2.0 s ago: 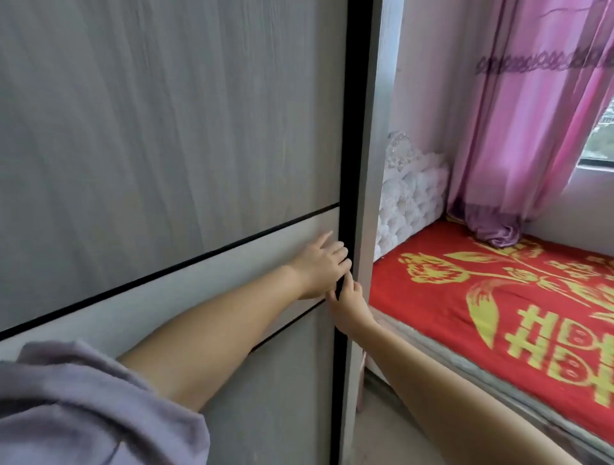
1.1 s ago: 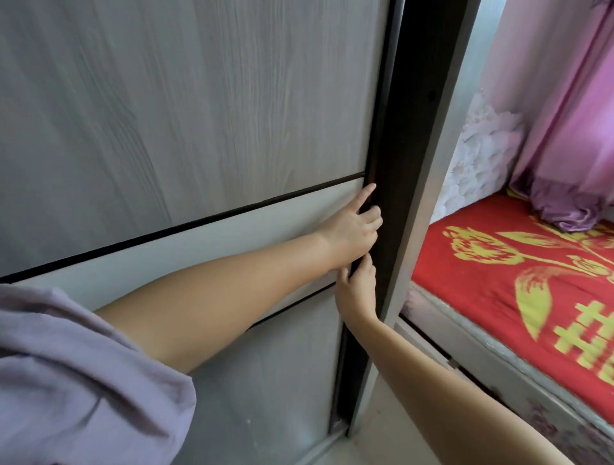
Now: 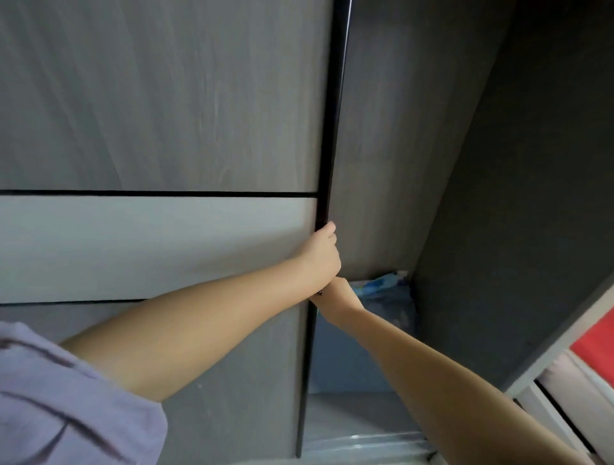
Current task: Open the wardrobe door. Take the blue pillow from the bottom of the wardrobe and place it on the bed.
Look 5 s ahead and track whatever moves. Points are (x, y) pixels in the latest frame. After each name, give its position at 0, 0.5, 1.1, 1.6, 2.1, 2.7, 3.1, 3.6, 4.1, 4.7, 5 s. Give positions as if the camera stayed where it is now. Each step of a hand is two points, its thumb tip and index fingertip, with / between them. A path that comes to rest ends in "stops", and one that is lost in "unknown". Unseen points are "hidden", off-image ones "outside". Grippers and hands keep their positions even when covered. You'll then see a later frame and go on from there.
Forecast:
gray sliding wardrobe door with white stripe: (134, 244) outside (58, 248) hidden hidden hidden hidden hidden hidden hidden hidden
blue pillow: (355, 350) (355, 350) (355, 350) (355, 350) (355, 350) (338, 334) (346, 349) (351, 368) (375, 361) (472, 458) outside
left hand: (315, 261)/(318, 257) (216, 262)/(214, 262) (293, 292)/(295, 289) (355, 301)/(353, 302) (342, 312)/(342, 298) (329, 321)/(322, 298) (327, 339)/(324, 321) (327, 346)/(322, 342) (346, 329)/(342, 324) (449, 393)/(450, 382) outside
right hand: (309, 286)/(315, 293) (207, 288)/(227, 294) (306, 290)/(318, 291) (395, 299)/(400, 299) (366, 305)/(367, 295) (350, 318)/(352, 302) (357, 336)/(360, 324) (366, 353)/(370, 350) (389, 349)/(399, 349) outside outside

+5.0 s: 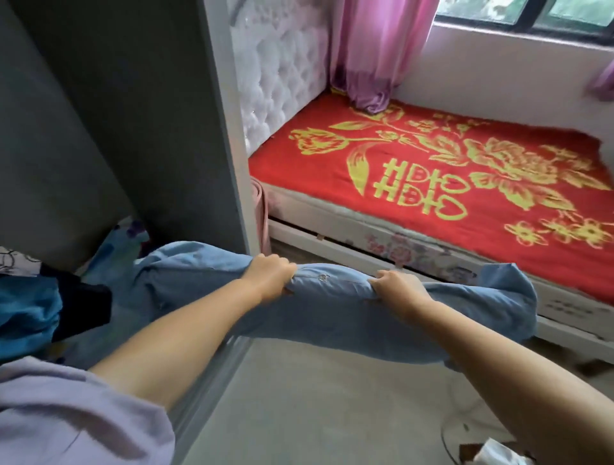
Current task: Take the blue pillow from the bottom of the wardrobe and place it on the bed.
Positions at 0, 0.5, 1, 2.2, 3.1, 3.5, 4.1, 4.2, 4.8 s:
blue pillow: (326, 312) (412, 273) (430, 189) (392, 105) (396, 74) (359, 59) (353, 76) (351, 80) (336, 104)
left hand: (292, 284)/(288, 272) (408, 236)/(403, 230) (425, 137)/(427, 138) (387, 65)/(383, 60) (390, 37)/(384, 37) (351, 30)/(345, 30) (345, 53)/(340, 57) (343, 57)/(339, 61) (319, 89)/(312, 86)
right hand: (371, 294)/(375, 289) (488, 246)/(478, 246) (495, 156)/(485, 156) (428, 62)/(423, 66) (420, 20)/(417, 27) (379, 13)/(376, 19) (357, 41)/(358, 41) (353, 46)/(352, 46) (332, 86)/(327, 83)

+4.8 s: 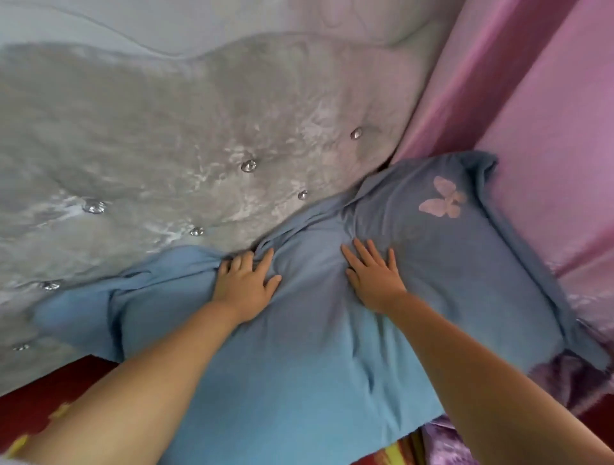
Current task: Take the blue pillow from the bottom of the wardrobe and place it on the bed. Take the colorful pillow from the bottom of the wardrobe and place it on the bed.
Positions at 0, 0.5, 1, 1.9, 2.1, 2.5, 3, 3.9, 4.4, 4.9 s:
blue pillow: (341, 321) (330, 327) (337, 326) (361, 337) stops
left hand: (276, 275)/(269, 246) (261, 296)/(259, 279) (200, 400)/(189, 412) (208, 372)/(172, 340) (165, 334)/(146, 275) unknown
right hand: (348, 268)/(343, 245) (336, 281)/(340, 255) (314, 348)/(308, 327) (313, 355)/(315, 321) (292, 309)/(295, 273) outside unknown

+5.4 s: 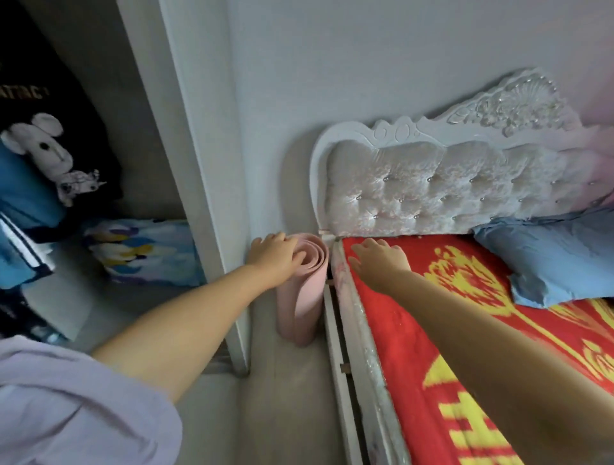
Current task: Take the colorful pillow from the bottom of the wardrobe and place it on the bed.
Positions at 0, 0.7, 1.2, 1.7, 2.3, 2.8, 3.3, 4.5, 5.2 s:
colorful patterned pillow: (149, 251) (149, 251) (149, 251) (149, 251) (149, 251) (174, 250) (166, 255) (111, 321) outside
left hand: (303, 251)/(294, 246) outside (43, 240)/(45, 237) (110, 222)/(112, 217) (149, 234)/(153, 216) (150, 237)/(152, 232) (140, 233)/(141, 236) (98, 278)/(107, 277) (148, 417)/(158, 415)
right hand: (355, 257)/(354, 246) (48, 310)/(73, 303) (104, 237)/(116, 231) (136, 217)/(147, 216) (173, 228)/(177, 216) (185, 237)/(188, 229) (179, 236)/(182, 239) (115, 325)/(133, 316) outside

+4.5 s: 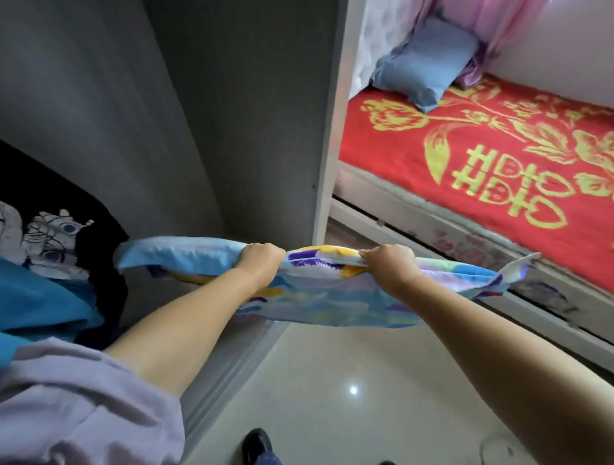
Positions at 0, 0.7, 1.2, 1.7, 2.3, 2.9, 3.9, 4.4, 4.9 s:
colorful patterned pillow: (321, 288) (518, 275) (527, 154) (489, 91) (426, 90) (368, 124) (371, 138) stops
left hand: (277, 270)/(278, 264) (511, 234)/(503, 235) (520, 100)/(514, 106) (479, 44)/(474, 50) (416, 59)/(406, 64) (349, 92)/(341, 92) (358, 111)/(359, 101) (336, 126)/(324, 126) (327, 124)/(324, 126)
right hand: (369, 262)/(357, 254) outside outside (559, 2)/(548, 12) (449, 19)/(442, 27) (379, 106)/(380, 101) (402, 127)/(411, 134) (388, 138)/(401, 149) (384, 144)/(397, 154)

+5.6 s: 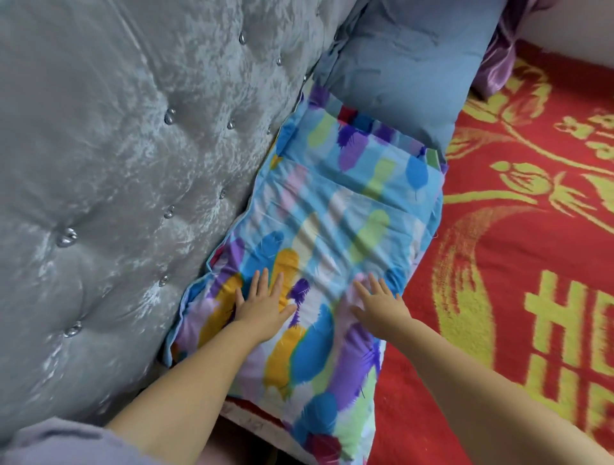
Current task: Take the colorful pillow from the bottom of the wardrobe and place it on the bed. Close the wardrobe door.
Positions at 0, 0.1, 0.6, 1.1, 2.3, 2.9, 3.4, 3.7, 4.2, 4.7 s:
left hand: (294, 302)/(277, 270) (295, 291)/(282, 267) (397, 261)/(379, 313) unknown
right hand: (351, 305)/(354, 279) (369, 295)/(374, 279) (527, 242)/(509, 218) unknown

